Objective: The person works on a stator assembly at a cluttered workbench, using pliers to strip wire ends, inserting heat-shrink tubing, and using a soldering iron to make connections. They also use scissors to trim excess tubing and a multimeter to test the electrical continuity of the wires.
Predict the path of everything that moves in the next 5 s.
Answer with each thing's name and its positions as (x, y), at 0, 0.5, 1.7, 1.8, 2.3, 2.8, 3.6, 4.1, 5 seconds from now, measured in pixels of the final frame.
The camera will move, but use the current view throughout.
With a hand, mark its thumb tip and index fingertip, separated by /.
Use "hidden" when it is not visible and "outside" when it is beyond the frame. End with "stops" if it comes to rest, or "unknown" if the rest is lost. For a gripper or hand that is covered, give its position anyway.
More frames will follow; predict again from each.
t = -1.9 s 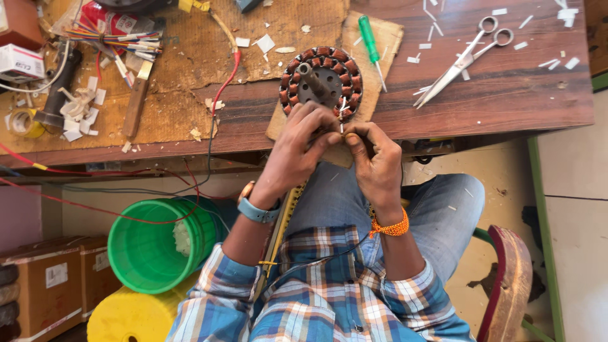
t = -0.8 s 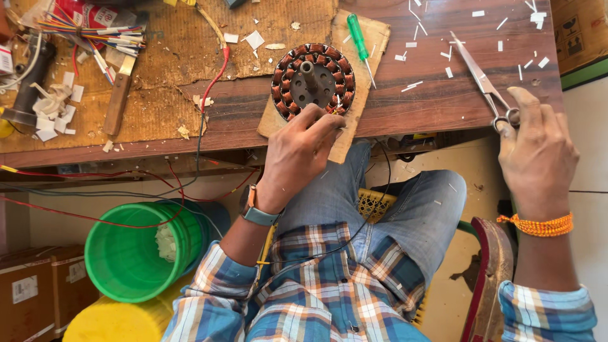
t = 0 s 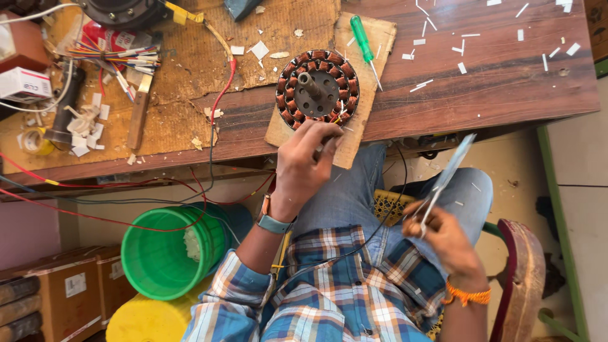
steel scissors: (441, 182) (371, 208) (348, 191) (350, 192) (354, 187) (355, 188) (480, 77) (468, 58) (468, 58)
blue lead wire with white sleeve: (342, 131) (338, 135) (331, 134) (331, 134) (331, 133) (330, 133) (336, 128) (340, 122) (353, 118)
red and yellow lead wires: (338, 118) (334, 118) (326, 122) (327, 121) (329, 122) (329, 123) hidden hidden hidden
left hand: (337, 138)/(337, 130) (344, 139)/(335, 128) (326, 142)/(327, 136) (327, 141)/(328, 136) (328, 142)/(327, 135) (329, 143)/(325, 135) (336, 136)/(336, 122) (348, 127)/(348, 114) (358, 123)/(356, 112)
right hand: (407, 229)/(401, 211) (368, 264)/(350, 233) (354, 247)/(342, 223) (355, 249)/(343, 223) (361, 239)/(350, 216) (368, 236)/(360, 228) (472, 128)/(506, 117) (390, 118)/(376, 99) (371, 110)/(378, 106)

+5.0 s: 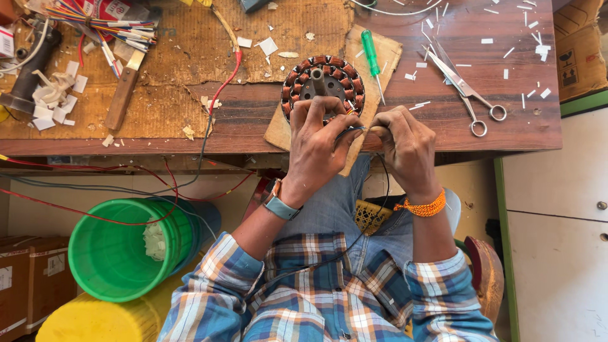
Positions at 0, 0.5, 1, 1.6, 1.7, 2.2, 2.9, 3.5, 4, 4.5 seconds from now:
steel scissors: (463, 88) (463, 88) (463, 88) (463, 88) (463, 88) (463, 88) (463, 88) (472, 97) (475, 163) (356, 171)
blue lead wire with white sleeve: (353, 128) (358, 129) (362, 135) (362, 132) (365, 136) (361, 132) (361, 133) (353, 134) (359, 137) (351, 142)
left hand: (358, 133)/(358, 122) (358, 134)/(359, 124) (356, 138)/(362, 127) (359, 137)/(360, 126) (359, 139)/(361, 129) (358, 136)/(359, 126) (359, 140)/(358, 129) (359, 141)/(361, 124) (363, 143)/(363, 134) (356, 146)/(358, 135)
right hand: (371, 123)/(379, 120) (368, 131)/(373, 123) (379, 128)/(375, 138) (371, 130)/(373, 130) (375, 132)/(373, 139) (370, 131)/(373, 127) (373, 132)/(373, 128) (488, 132)/(504, 119) (457, 191)/(478, 160) (339, 212)/(354, 179)

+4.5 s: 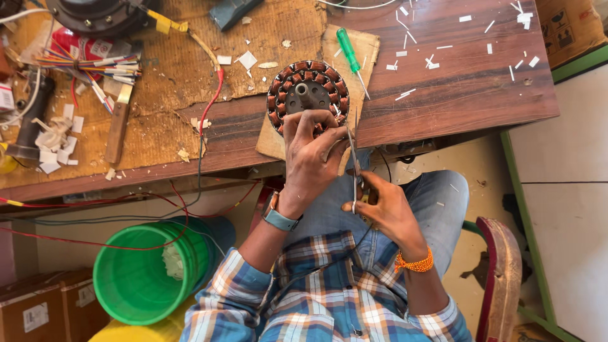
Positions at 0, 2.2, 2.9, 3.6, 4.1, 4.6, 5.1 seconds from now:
steel scissors: (355, 166) hidden (445, 90) stops
blue lead wire with white sleeve: (344, 139) (328, 146) (328, 150) (329, 151) (359, 165) (332, 166) (332, 174)
left hand: (349, 143)/(350, 131) (293, 198)/(286, 184) (310, 203)/(305, 195) (307, 193)/(302, 188) (287, 177)/(279, 170) (305, 205)/(299, 201) (273, 209)/(282, 210)

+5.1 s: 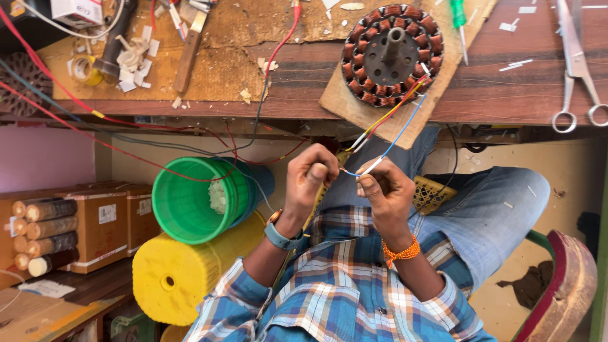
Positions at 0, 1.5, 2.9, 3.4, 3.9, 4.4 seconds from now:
blue lead wire with white sleeve: (394, 143) (400, 144) (394, 135) (418, 139) stops
thin black wire: (456, 155) (456, 155) hidden (401, 222) (389, 231) (395, 227)
left hand: (324, 166)/(332, 170) (340, 165)/(342, 164) (342, 161)/(339, 159) (374, 186)/(371, 179) (377, 178)/(374, 170) (372, 177)/(375, 183)
right hand: (364, 176)/(362, 176) (456, 163)/(448, 158) (387, 136)/(381, 128) (402, 182)/(400, 167) (385, 178)/(390, 169) (383, 181)/(385, 175)

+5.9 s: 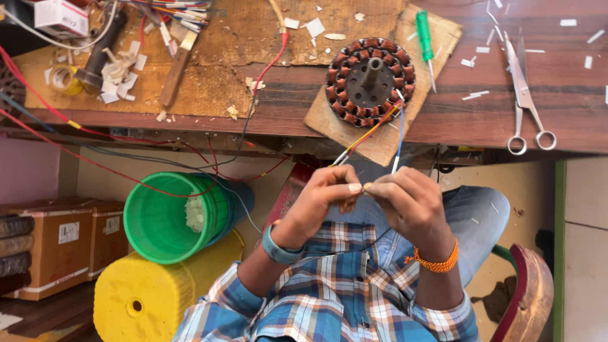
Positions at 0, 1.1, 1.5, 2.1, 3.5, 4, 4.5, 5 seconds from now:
yellow-taped soldering probe with red lead: hidden outside outside (390, 189) (449, 117) (448, 121) (444, 124) (440, 124)
blue lead wire with white sleeve: (399, 147) (389, 137) (380, 139) (380, 139) (421, 101) stops
thin black wire: (385, 233) (375, 237) (380, 233) (384, 241) (426, 192) (430, 182) stops
left hand: (363, 185)/(361, 189) (335, 163)/(324, 172) outside (384, 209)/(394, 199) (415, 107)/(409, 102) stops
right hand: (370, 189)/(373, 184) (355, 182)/(354, 168) (377, 193)/(379, 186) (414, 220)/(398, 195) (446, 109)/(446, 107) (445, 113)/(443, 114) (443, 119)/(440, 120) (438, 118)/(437, 118)

